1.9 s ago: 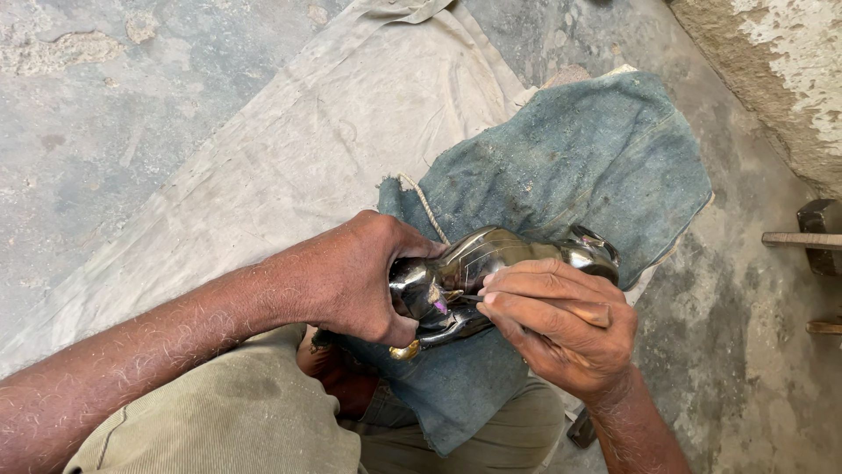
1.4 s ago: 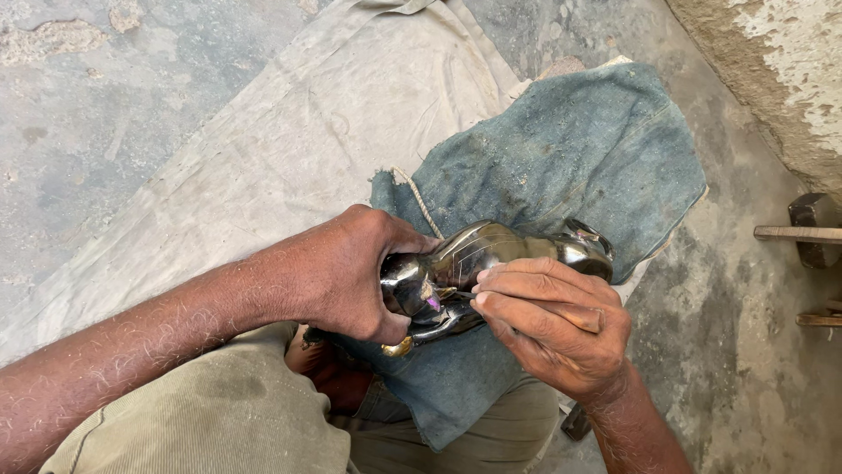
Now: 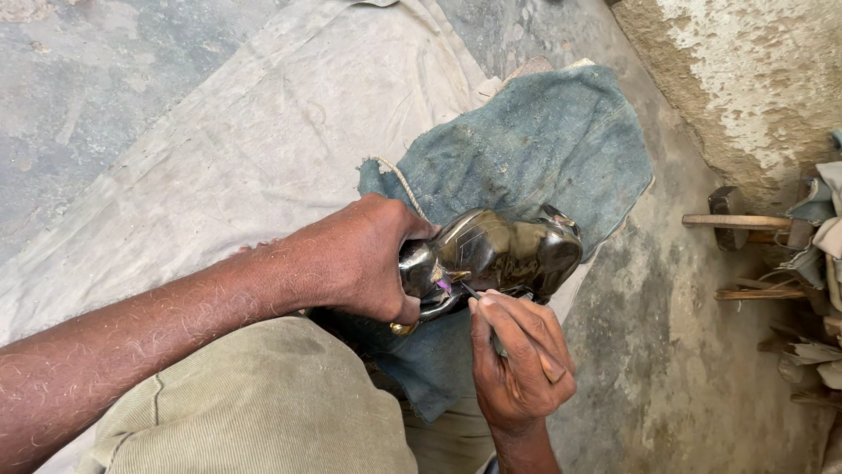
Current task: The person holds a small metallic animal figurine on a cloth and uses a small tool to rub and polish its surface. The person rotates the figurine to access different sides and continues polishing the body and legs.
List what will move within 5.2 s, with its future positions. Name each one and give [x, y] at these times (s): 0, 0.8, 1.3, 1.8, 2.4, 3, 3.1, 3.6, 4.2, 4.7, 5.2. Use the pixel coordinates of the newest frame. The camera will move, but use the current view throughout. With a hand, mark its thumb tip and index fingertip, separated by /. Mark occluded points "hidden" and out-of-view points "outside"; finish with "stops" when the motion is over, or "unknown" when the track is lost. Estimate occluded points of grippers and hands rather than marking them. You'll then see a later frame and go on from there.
shiny dark metal bull figurine: [487, 257] [495, 271] [502, 277] [504, 277] [504, 278] [493, 273] [493, 272] [493, 271] [488, 278] [501, 282] [494, 276]
small thin metal polishing tool: [500, 316] [515, 363] [512, 361] [515, 363] [510, 378] [523, 308] [519, 308] [513, 308] [599, 325] [754, 238] [527, 310]
left hand: [409, 322]/[432, 244] [421, 333]/[430, 284] [439, 348]/[436, 305] [441, 348]/[436, 309] [440, 344]/[437, 308] [427, 342]/[436, 283] [421, 345]/[423, 288] [412, 342]/[421, 293] [411, 334]/[424, 281] [416, 335]/[432, 279] [416, 343]/[424, 290]
right hand: [471, 303]/[484, 300] [489, 352]/[510, 339] [485, 346]/[500, 339] [485, 343]/[498, 339] [486, 354]/[500, 356] [488, 309]/[500, 300] [485, 310]/[496, 300] [484, 315]/[491, 303] [557, 334]/[599, 310] [625, 259]/[643, 250] [497, 311]/[518, 297]

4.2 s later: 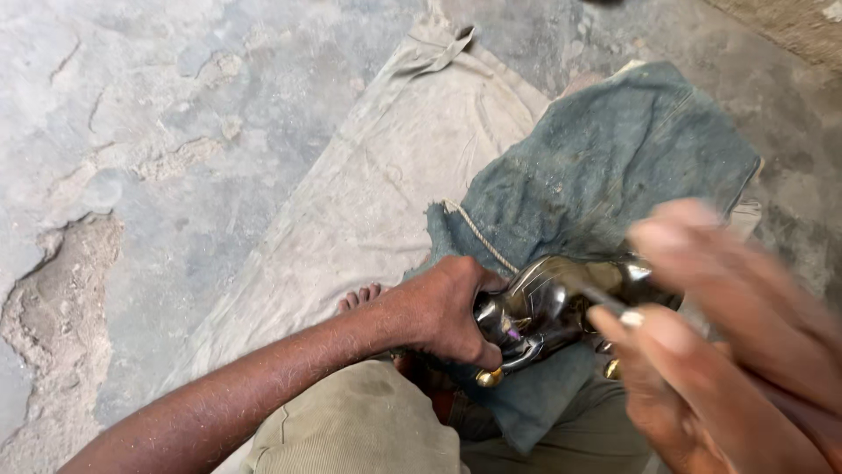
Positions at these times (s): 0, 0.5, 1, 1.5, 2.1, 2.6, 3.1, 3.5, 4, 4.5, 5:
small thin metal polishing tool: [645, 332] [811, 215] [600, 326] [592, 344] [589, 341] [594, 374] [591, 375] [592, 373] [599, 401] [584, 401] [578, 408]
left hand: [488, 359]/[500, 307] [491, 360]/[505, 304] [490, 366]/[497, 315] [493, 364]/[498, 311] [489, 363]/[500, 310] [481, 357]/[496, 312] [488, 358]/[494, 312] [488, 356]/[500, 309] [497, 374]/[504, 329] [485, 371]/[496, 331] [485, 371]/[490, 330]
right hand: [610, 346]/[630, 314] [668, 260]/[678, 247] [569, 331]/[585, 313] [560, 342]/[568, 330] [558, 342]/[563, 332] [561, 362]/[579, 359] [555, 356]/[570, 351] [557, 360]/[572, 358] [570, 388]/[588, 374] [555, 381]/[569, 372] [550, 387]/[566, 386]

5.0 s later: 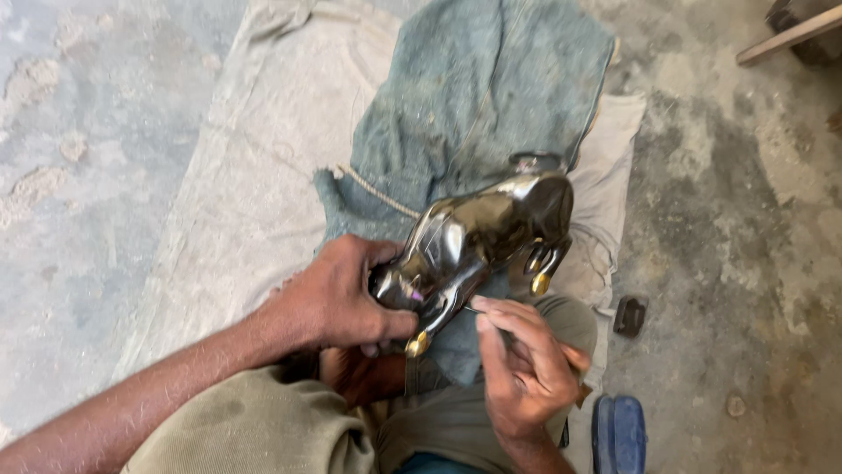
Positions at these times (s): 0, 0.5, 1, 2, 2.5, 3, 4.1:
shiny dark metal bull figurine: [475, 234] [476, 236] [468, 194] [487, 256] [453, 270] [465, 271] [446, 193]
small thin metal polishing tool: [510, 328] [595, 193] [615, 204] [642, 93] [594, 120] [626, 331] [624, 255]
left hand: [412, 323]/[413, 281] [400, 323]/[414, 272] [341, 237]/[402, 163] [468, 185]/[502, 127] [449, 209]/[470, 170] [432, 209]/[444, 176] [392, 233]/[400, 210]
right hand: [482, 317]/[494, 311] [576, 180]/[582, 180] [612, 177]/[591, 168] [609, 115]/[623, 115] [569, 153]/[612, 79] [608, 309]/[609, 287] [597, 250]/[600, 237]

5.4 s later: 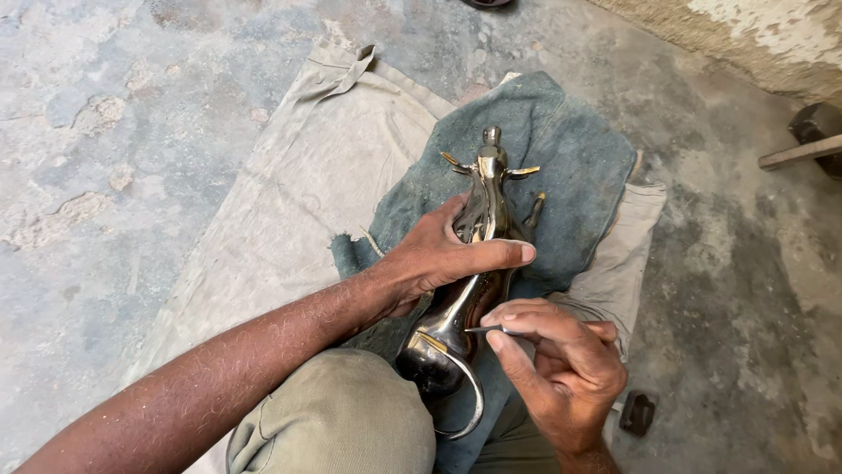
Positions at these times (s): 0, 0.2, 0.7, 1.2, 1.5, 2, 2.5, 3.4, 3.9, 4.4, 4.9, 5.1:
shiny dark metal bull figurine: [470, 270] [467, 271] [470, 272] [465, 270] [450, 271] [446, 272] [445, 270] [435, 270] [442, 268] [449, 271] stops
small thin metal polishing tool: [520, 330] [514, 326] [508, 309] [513, 332] [498, 351] [489, 341] [489, 364] [474, 388] [483, 378] [495, 317] stops
left hand: [524, 255]/[484, 218] [519, 254]/[485, 221] [527, 253]/[499, 234] [517, 256]/[481, 222] [498, 254]/[482, 220] [494, 250]/[479, 218] [494, 250]/[481, 217] [481, 245]/[463, 213] [487, 249]/[477, 212] [496, 253]/[485, 228] stops
right hand: [494, 335]/[507, 318] [488, 334]/[504, 316] [486, 332]/[491, 314] [491, 340]/[503, 334] [474, 350]/[493, 339] [464, 344]/[480, 330] [463, 363]/[478, 361] [449, 376]/[470, 376] [457, 366]/[478, 362] [464, 325]/[480, 312] [457, 324]/[469, 305] [464, 326]/[475, 313]

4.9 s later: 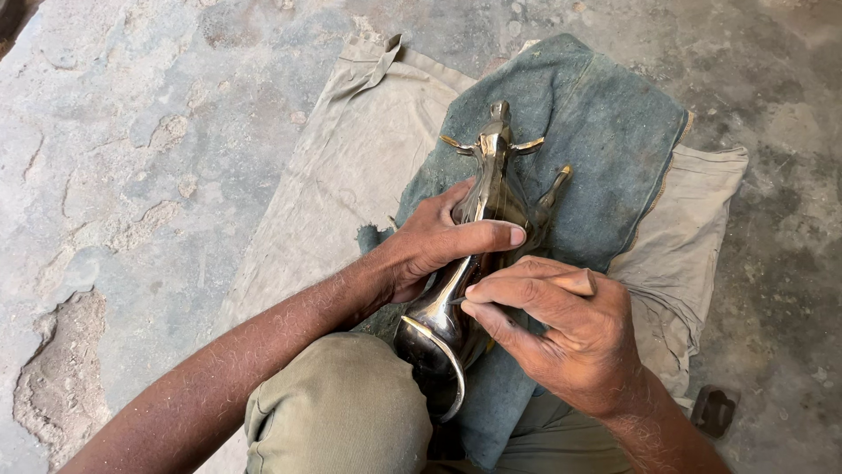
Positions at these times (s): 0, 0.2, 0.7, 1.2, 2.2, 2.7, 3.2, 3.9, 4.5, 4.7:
small thin metal polishing tool: [503, 295] [506, 298] [513, 334] [509, 331] [509, 323] [509, 330] [511, 366] [500, 371] [494, 384] [493, 388]
left hand: [512, 235]/[506, 208] [514, 237]/[508, 208] [508, 238]/[502, 204] [506, 237]/[499, 203] [509, 236]/[505, 201] [510, 237]/[506, 200] [509, 237]/[503, 202] [498, 235]/[487, 194] stops
right hand: [470, 311]/[479, 292] [478, 314]/[485, 300] [492, 334]/[509, 323] [483, 337]/[502, 322] [476, 331]/[490, 313] [483, 335]/[496, 322] [485, 355]/[506, 351] [472, 360]/[492, 356] [464, 375]/[485, 376] [466, 378]/[484, 380]

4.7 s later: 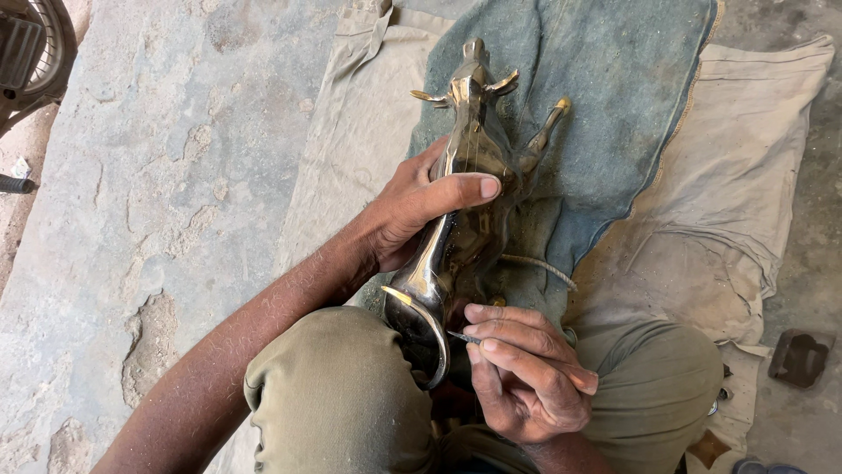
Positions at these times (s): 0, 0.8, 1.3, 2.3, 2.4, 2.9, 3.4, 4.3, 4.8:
shiny dark metal bull figurine: [459, 220] [461, 218] [494, 361] [473, 319] [485, 312] [468, 326] [472, 328] [473, 325] [478, 324]
small thin metal polishing tool: [503, 350] [595, 442] [729, 352] [503, 139] [577, 173] [548, 274] [540, 272] [537, 270] [538, 288]
left hand: [488, 189]/[488, 150] [455, 170]/[458, 145] [437, 424]/[510, 205] [493, 268]/[500, 213] [490, 253]/[499, 216] [470, 261]/[464, 240] [473, 264]/[471, 234] [474, 260]/[472, 231] [480, 259]/[477, 227]
right hand: [477, 342]/[490, 343] [551, 356]/[583, 389] [606, 297]/[657, 342] [468, 133]/[489, 105] [556, 199]/[596, 132] [529, 280]/[545, 266] [522, 274]/[538, 252] [521, 269]/[530, 250] [523, 285]/[538, 274]

